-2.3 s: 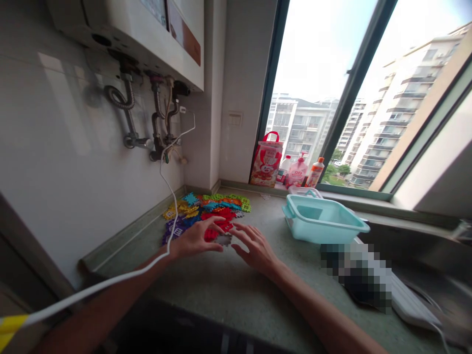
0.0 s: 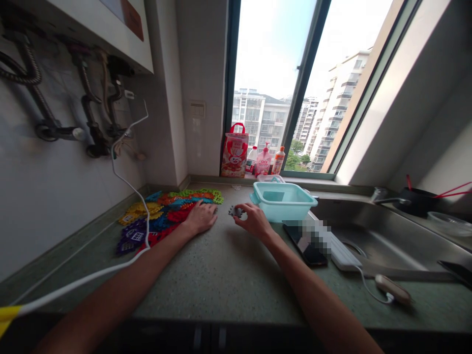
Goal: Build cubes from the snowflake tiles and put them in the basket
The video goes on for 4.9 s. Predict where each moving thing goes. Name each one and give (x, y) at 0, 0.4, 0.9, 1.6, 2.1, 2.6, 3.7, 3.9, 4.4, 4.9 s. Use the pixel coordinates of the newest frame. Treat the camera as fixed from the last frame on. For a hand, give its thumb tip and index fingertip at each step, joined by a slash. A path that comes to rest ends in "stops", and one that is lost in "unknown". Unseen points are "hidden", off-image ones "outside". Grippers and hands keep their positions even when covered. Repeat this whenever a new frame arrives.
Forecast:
gray snowflake tile: (234, 211) (234, 211) (228, 230) (226, 240) (224, 223) (226, 223) stops
gray snowflake tile: (239, 211) (239, 211) (237, 214) (227, 220) (229, 216) (230, 221) hidden hidden hidden hidden
gray snowflake tile: (216, 213) (218, 215) (225, 219) hidden hidden hidden hidden hidden hidden hidden
left hand: (217, 217)/(217, 211) (222, 222)/(222, 216) (221, 223)/(225, 219) (221, 240)/(225, 238) (226, 212)/(226, 204) (221, 232)/(218, 221) (219, 225)/(221, 226) (220, 228)/(221, 229) (220, 231)/(220, 231) (211, 223)/(213, 222)
right hand: (236, 217)/(235, 210) (237, 217)/(236, 209) (235, 220)/(233, 210) (228, 227)/(223, 220) (230, 226)/(228, 210) (230, 227)/(229, 211) (237, 226)/(235, 226) (238, 225)/(235, 226) (228, 231)/(229, 215) (223, 233)/(226, 214)

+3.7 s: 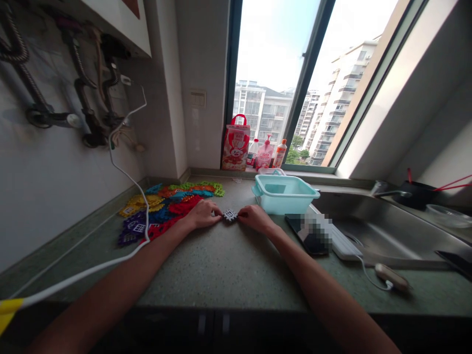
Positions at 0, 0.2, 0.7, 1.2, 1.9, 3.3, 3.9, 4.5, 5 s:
gray snowflake tile: (229, 215) (230, 217) (231, 216) (230, 216) (269, 177) hidden hidden hidden hidden
red snowflake tile: hidden hidden hidden hidden hidden (203, 219) (203, 221) (218, 224) (221, 225)
left hand: (221, 217)/(223, 218) (222, 219)/(224, 220) (222, 222)/(222, 223) (213, 214)/(215, 214) (215, 214)/(213, 215) (210, 222)/(210, 216) (149, 246)/(151, 225) (183, 198)/(186, 187) (175, 200)/(182, 185)
right hand: (239, 218)/(237, 218) (240, 217)/(237, 218) (230, 222)/(231, 207) (226, 225)/(228, 206) (266, 180)/(270, 176) (238, 221)/(232, 208) (219, 242)/(209, 225) (225, 232)/(221, 230) (227, 232)/(219, 224)

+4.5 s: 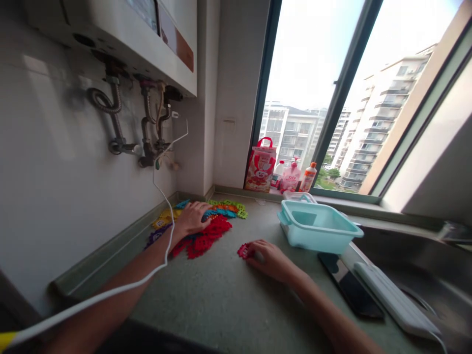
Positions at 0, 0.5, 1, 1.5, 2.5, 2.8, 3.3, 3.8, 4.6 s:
red snowflake tile: (243, 251) (246, 253) (254, 247) (248, 246) (261, 242) (263, 242) (267, 234) (249, 236) (238, 231)
blue snowflake tile assembly: hidden (201, 213) (247, 238) (238, 253) (237, 257) stops
blue snowflake tile: hidden hidden hidden hidden hidden hidden hidden (208, 207) (258, 238)
left hand: (210, 218)/(213, 206) (202, 218)/(209, 204) (247, 253)/(244, 230) (236, 247)/(235, 243) (207, 218)/(211, 214) (207, 218)/(208, 216) (206, 215)/(207, 214) (210, 210)/(212, 208) (229, 263)/(238, 236)
right hand: (250, 261)/(246, 258) (253, 261)/(244, 251) (251, 251)/(250, 235) (246, 263)/(242, 262) (259, 246)/(262, 244) (263, 248)/(262, 241) (269, 239)/(266, 229) (259, 237)/(258, 229) (267, 244)/(264, 243)

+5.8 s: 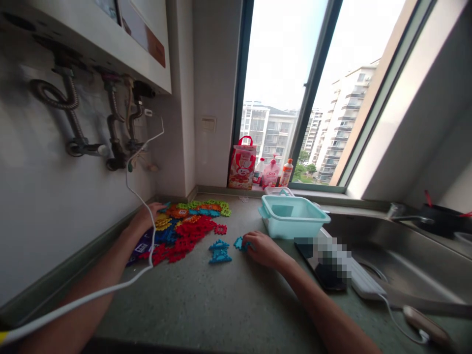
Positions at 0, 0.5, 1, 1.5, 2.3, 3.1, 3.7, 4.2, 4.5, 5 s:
blue snowflake tile assembly: (165, 206) (176, 195) (230, 240) (235, 246) (235, 255) (232, 250) stops
blue snowflake tile: (240, 243) (243, 240) (244, 243) (246, 245) (247, 236) stops
bunch of blue snowflake tiles: (206, 212) (206, 212) (206, 212) (206, 212) (206, 212) (206, 212) (206, 212) (212, 211) (216, 211) (223, 211)
left hand: (160, 212)/(165, 210) (173, 198)/(175, 196) (228, 234)/(228, 233) (222, 244)/(223, 237) (225, 246)/(226, 243) (228, 242)/(226, 246) (189, 214)/(202, 206) (201, 210)/(207, 209) (207, 212)/(213, 210) (215, 215)/(225, 212)
right hand: (251, 247)/(242, 247) (246, 244)/(244, 237) (237, 251)/(241, 243) (245, 252)/(242, 243) (254, 241)/(249, 240) (243, 259)/(241, 258) (253, 239)/(245, 229) stops

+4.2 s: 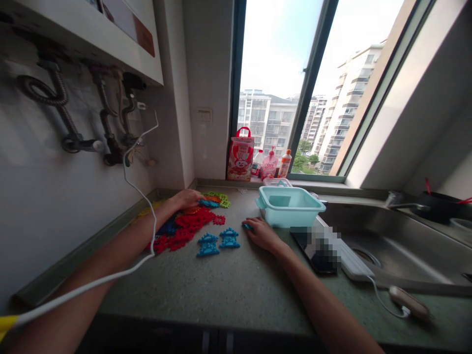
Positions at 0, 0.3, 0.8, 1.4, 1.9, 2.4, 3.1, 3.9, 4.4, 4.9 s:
bunch of blue snowflake tiles: (209, 204) (213, 203) (219, 203) (225, 198) (231, 221) (222, 219) (239, 218) (230, 225) (231, 227) (227, 231)
left hand: (199, 203)/(206, 202) (206, 204)/(211, 202) (214, 207)/(223, 204) (222, 202)/(223, 198) (227, 223)/(231, 217) (223, 210)/(227, 207) (233, 216)/(236, 205) (227, 234)/(236, 228) (214, 252)/(222, 232) (219, 235)/(225, 226)
right hand: (249, 230)/(242, 223) (249, 230)/(242, 223) (248, 229)/(241, 222) (242, 226)/(239, 211) (240, 221)/(235, 219) (235, 234)/(232, 218) (237, 225)/(236, 206) (236, 224)/(230, 215) (236, 222)/(235, 222) (231, 229)/(229, 228)

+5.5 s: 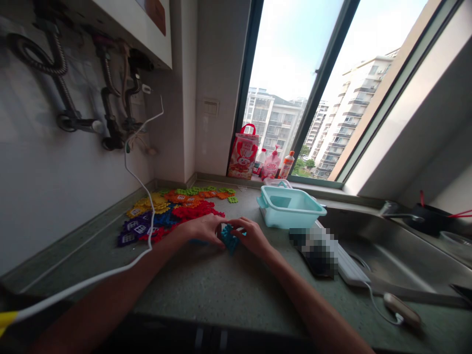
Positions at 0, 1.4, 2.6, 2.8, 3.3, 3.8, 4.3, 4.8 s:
bunch of blue snowflake tiles: (227, 231) (248, 236) (234, 236) (234, 236) (235, 237) hidden hidden hidden
left hand: (222, 246)/(231, 231) (226, 249)/(228, 230) (221, 249)/(223, 234) (221, 248)/(223, 235) (222, 248)/(221, 237) (226, 249)/(228, 227) (240, 247)/(241, 227) (237, 241)/(235, 228)
right hand: (231, 230)/(227, 224) (250, 244)/(247, 232) (229, 244)/(227, 227) (229, 244)/(227, 229) (230, 245)/(227, 229) (241, 232)/(237, 214) (248, 230)/(241, 218) (248, 226)/(244, 209)

